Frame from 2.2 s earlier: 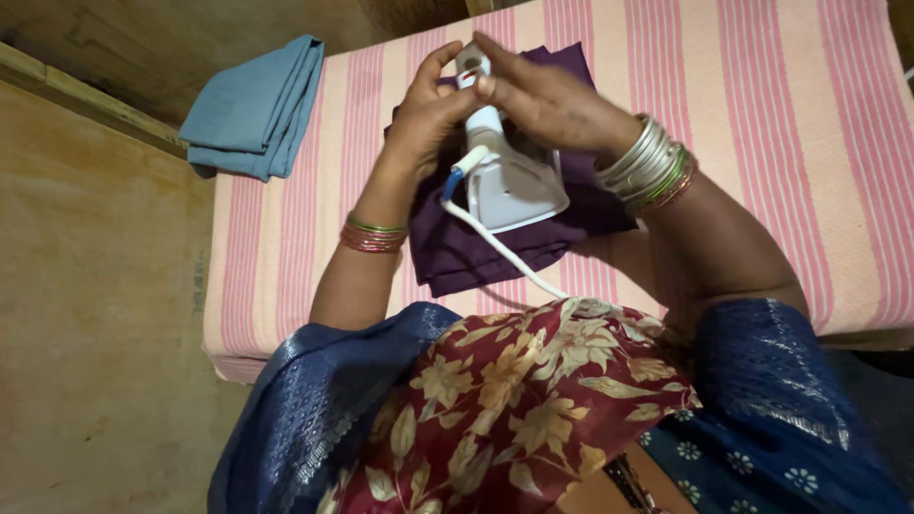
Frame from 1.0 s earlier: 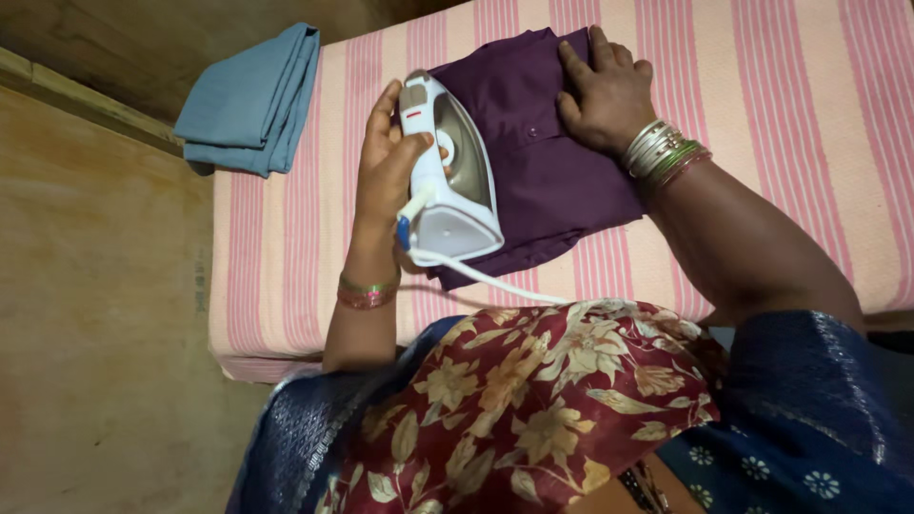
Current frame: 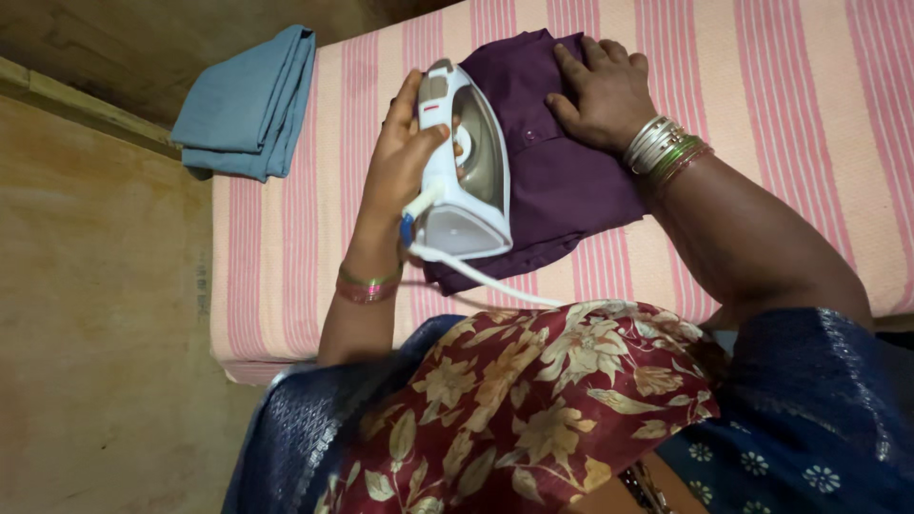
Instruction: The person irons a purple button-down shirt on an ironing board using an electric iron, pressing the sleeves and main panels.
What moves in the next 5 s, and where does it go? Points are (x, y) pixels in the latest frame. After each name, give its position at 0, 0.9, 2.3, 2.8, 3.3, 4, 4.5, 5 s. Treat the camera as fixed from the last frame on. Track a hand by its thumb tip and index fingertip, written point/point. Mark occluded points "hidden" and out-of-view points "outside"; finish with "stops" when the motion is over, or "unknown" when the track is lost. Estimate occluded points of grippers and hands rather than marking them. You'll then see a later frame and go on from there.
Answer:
white electric iron: (460, 157) (470, 125) (521, 135) (524, 91) (519, 124) (527, 151) (532, 95) (533, 144)
left hand: (443, 127)/(416, 71) (455, 85)/(431, 28) (508, 91)/(495, 29) (520, 44)/outside (528, 71)/(513, 15) (528, 103)/(513, 37) (533, 41)/(528, 2) (531, 100)/(523, 33)
right hand: (551, 101)/(562, 43) (545, 110)/(538, 59) (576, 101)/(560, 30) (587, 60)/outside (576, 42)/outside (587, 20)/(569, 8) (589, 17)/outside (592, 18)/outside

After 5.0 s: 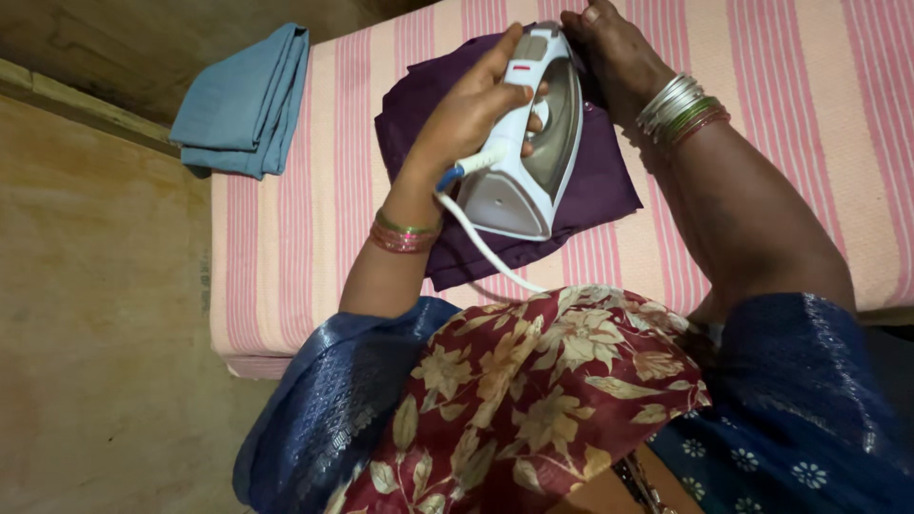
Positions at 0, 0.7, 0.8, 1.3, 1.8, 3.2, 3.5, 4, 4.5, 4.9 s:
white electric iron: (528, 137) (508, 119) (498, 134) (497, 103) (467, 116) (417, 182) (397, 150) (434, 182) (420, 127) (437, 148)
left hand: (525, 93)/(516, 27) (498, 80)/(484, 15) (484, 101)/(470, 37) (486, 58)/(465, 0) (437, 94)/(403, 28) (385, 165)/(354, 111) (367, 135)/(327, 83) (408, 169)/(383, 108) (395, 90)/(357, 43) (409, 160)/(378, 85)
right hand: (584, 10)/outside (589, 7)/outside (586, 19)/outside (559, 82)/(548, 27) (561, 83)/(551, 34) (498, 167)/(488, 105) (497, 167)/(485, 107) (497, 170)/(486, 105) (497, 171)/(495, 97) (496, 174)/(497, 98)

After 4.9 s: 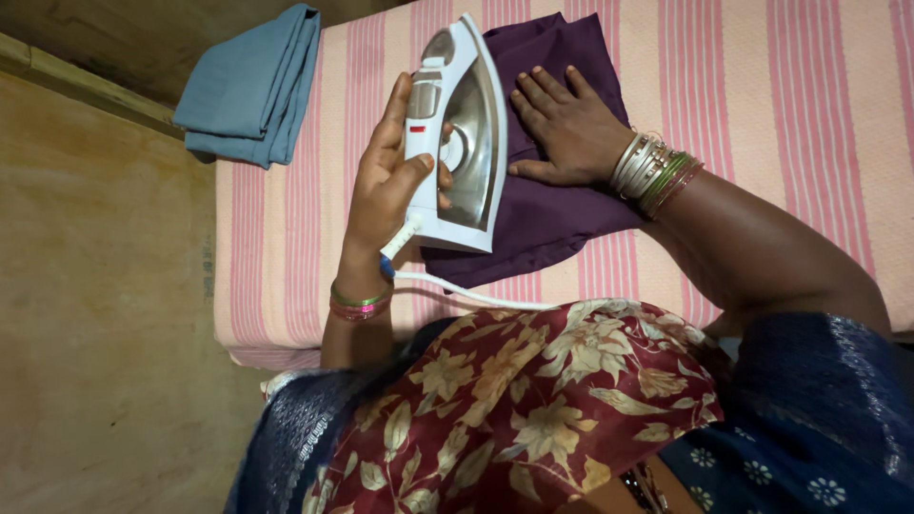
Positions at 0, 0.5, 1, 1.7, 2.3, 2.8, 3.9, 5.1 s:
white electric iron: (454, 143) (418, 141) (403, 170) (402, 165) (441, 154) (422, 143) (374, 166) (452, 140)
left hand: (425, 155)/(395, 75) (380, 127)/(342, 72) (357, 196)/(319, 121) (324, 218)/(344, 187) (383, 232)/(325, 126) (425, 216)/(325, 142) (296, 245)/(335, 181) (429, 83)/(424, 57)

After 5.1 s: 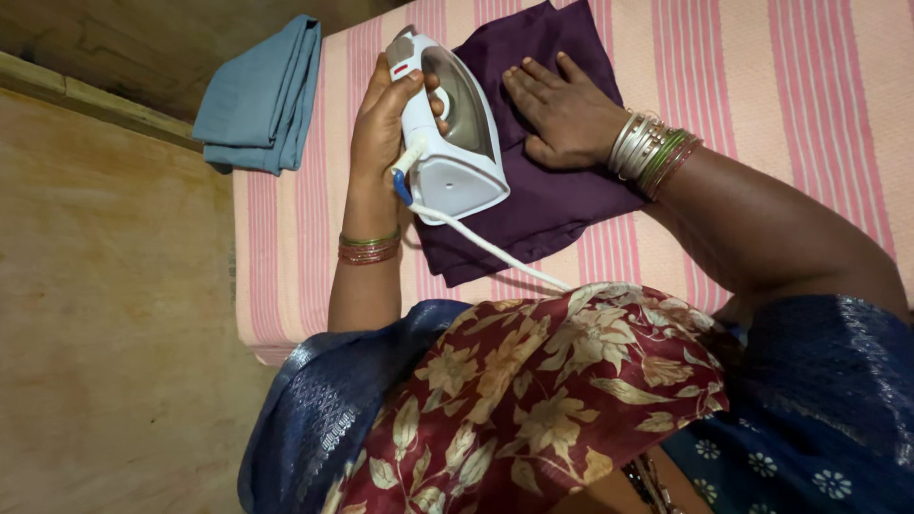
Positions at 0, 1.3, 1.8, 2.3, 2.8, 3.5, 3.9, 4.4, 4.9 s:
white electric iron: (444, 131) (460, 160) (464, 156) (468, 126) (459, 171) (462, 132) (481, 133) (487, 118) (508, 109)
left hand: (416, 78)/(412, 51) (435, 124)/(436, 80) (437, 113)/(429, 69) (445, 77)/(440, 42) (430, 134)/(428, 88) (431, 79)/(430, 42) (456, 76)/(457, 42) (461, 69)/(454, 23) (486, 43)/(489, 13)
right hand: (532, 142)/(512, 74) (532, 134)/(511, 76) (535, 131)/(520, 64) (538, 131)/(519, 68) (551, 128)/(525, 60) (550, 98)/(534, 41) (562, 85)/(544, 17) (572, 69)/(546, 12) (590, 48)/outside

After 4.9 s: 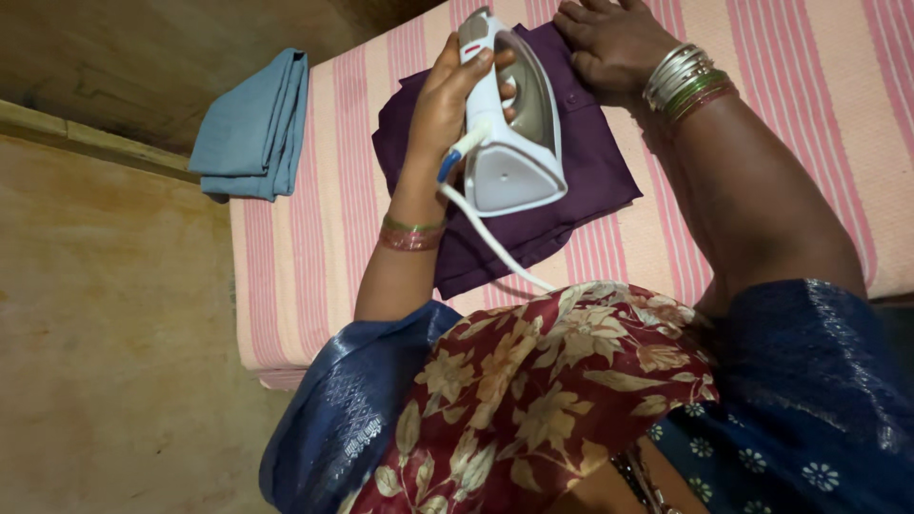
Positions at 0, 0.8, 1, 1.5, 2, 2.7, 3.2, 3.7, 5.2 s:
white electric iron: (507, 117) (517, 134) (521, 123) (518, 106) (525, 108) (565, 100) (562, 61) (564, 83) (500, 108)
left hand: (485, 55)/(485, 28) (488, 69)/(494, 43) (467, 81)/(443, 45) (462, 104)/(451, 64) (462, 104)/(451, 65) (469, 103)/(447, 59) (477, 111)/(465, 71) (485, 119)/(448, 66) (430, 100)/(414, 64)
right hand: (579, 60)/(560, 16) (569, 26)/outside (539, 16)/outside (508, 89)/(515, 8) (529, 85)/(526, 15) (580, 70)/(565, 11) (575, 14)/outside (591, 70)/outside (511, 82)/(486, 29)

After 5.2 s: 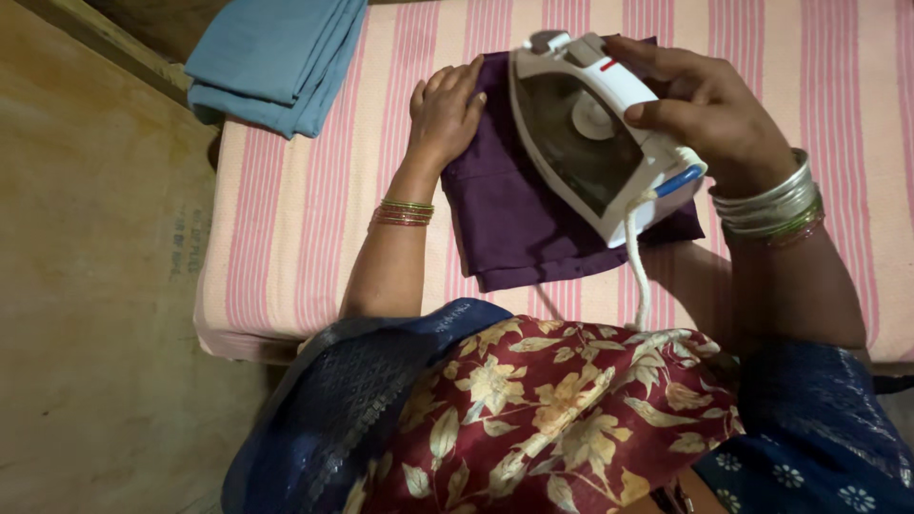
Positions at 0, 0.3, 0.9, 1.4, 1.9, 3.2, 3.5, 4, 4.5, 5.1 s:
white electric iron: (600, 136) (564, 142) (552, 141) (538, 169) (522, 173) (479, 210) (474, 217) (530, 204) (629, 185) (573, 234)
left hand: (481, 100)/(477, 58) (471, 98)/(465, 45) (459, 86)/(448, 52) (438, 83)/(437, 73) (443, 88)/(431, 62) (430, 96)/(423, 57) (433, 96)/(425, 57) (452, 94)/(443, 62) (470, 114)/(474, 82) (475, 118)/(474, 80)
right hand: (627, 115)/(610, 54) (583, 117)/(566, 72) (567, 124)/(559, 62) (557, 155)/(535, 96) (536, 160)/(523, 95) (500, 224)/(488, 145) (493, 231)/(482, 151) (561, 220)/(520, 149) (696, 162)/(629, 127) (633, 223)/(569, 196)

